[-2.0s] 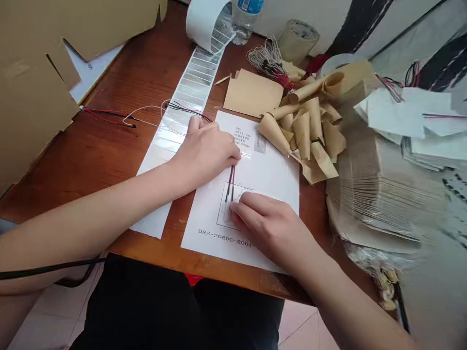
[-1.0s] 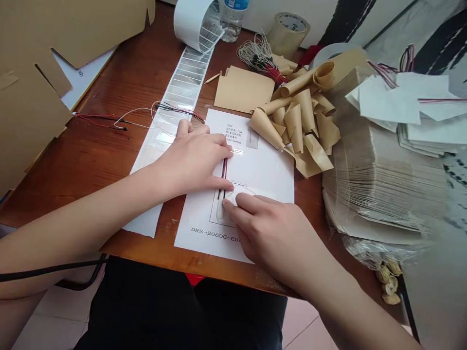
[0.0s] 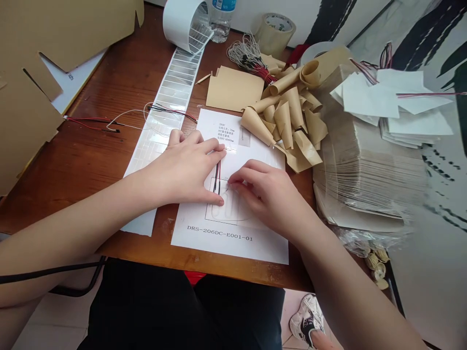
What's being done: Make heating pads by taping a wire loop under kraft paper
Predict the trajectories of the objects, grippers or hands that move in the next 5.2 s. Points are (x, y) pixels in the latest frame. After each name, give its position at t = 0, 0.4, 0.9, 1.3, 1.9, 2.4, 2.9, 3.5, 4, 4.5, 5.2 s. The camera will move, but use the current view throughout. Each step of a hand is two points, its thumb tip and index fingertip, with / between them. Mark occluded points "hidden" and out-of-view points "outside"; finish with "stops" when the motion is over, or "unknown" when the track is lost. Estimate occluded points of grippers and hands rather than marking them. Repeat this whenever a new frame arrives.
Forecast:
right hand: (239, 182)/(229, 188) (248, 184)/(241, 185) (259, 193)/(260, 191) (261, 192)/(262, 188) (256, 180)/(259, 180) (251, 168)/(261, 180) (251, 167)/(260, 180) (252, 168)/(259, 177) (254, 164)/(267, 170) (255, 168)/(262, 170) (257, 162)/(267, 168)

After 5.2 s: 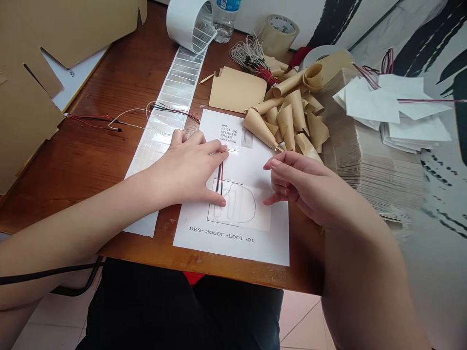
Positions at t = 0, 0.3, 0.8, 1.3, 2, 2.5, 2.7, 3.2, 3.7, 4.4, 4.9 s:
right hand: (260, 164)/(270, 169) (257, 172)/(262, 170) (253, 192)/(255, 187) (250, 191)/(248, 183) stops

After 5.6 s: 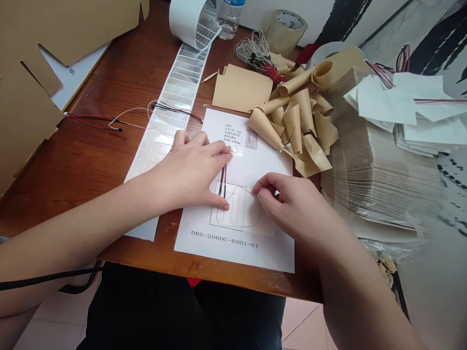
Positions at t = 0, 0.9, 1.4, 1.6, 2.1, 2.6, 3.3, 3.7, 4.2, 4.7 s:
right hand: (262, 193)/(255, 200) (262, 189)/(255, 200) (263, 196)/(263, 198) (263, 188)/(270, 189) (265, 167)/(280, 170) (265, 168)/(279, 173) (263, 170)/(277, 177) (260, 196)/(271, 190) (244, 191)/(240, 193) (237, 192)/(234, 196)

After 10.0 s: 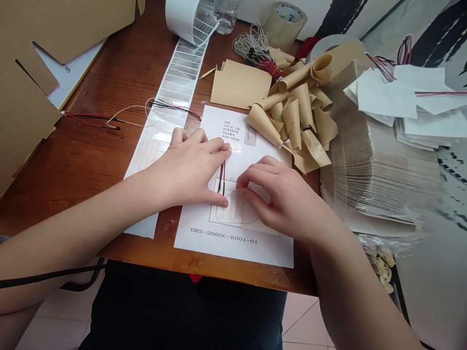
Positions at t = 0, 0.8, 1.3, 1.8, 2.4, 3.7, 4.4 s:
right hand: (246, 189)/(241, 196) (250, 187)/(242, 193) (239, 198)/(236, 200) (252, 197)/(243, 191) (245, 193)/(243, 188) (238, 194)/(235, 199) (240, 190)/(235, 196)

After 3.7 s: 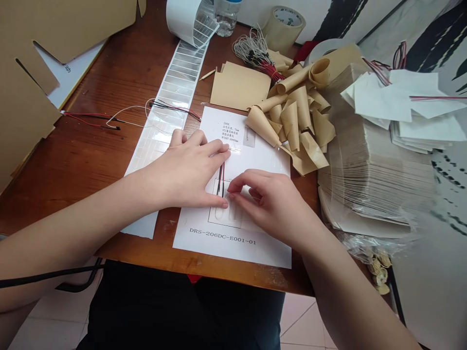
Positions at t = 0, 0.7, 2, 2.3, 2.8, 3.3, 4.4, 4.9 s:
left hand: (228, 198)/(229, 157) (226, 192)/(229, 155) (225, 194)/(227, 157) (226, 195)/(228, 156) (226, 197)/(227, 157) (226, 195)/(228, 158) (228, 181)/(229, 157) (227, 185)/(228, 157)
right hand: (237, 194)/(234, 199) (239, 190)/(234, 196) (233, 190)/(227, 195) (235, 186)/(226, 191) (234, 184)/(230, 189) (234, 186)/(228, 191) (235, 186)/(232, 189) (236, 185)/(227, 189)

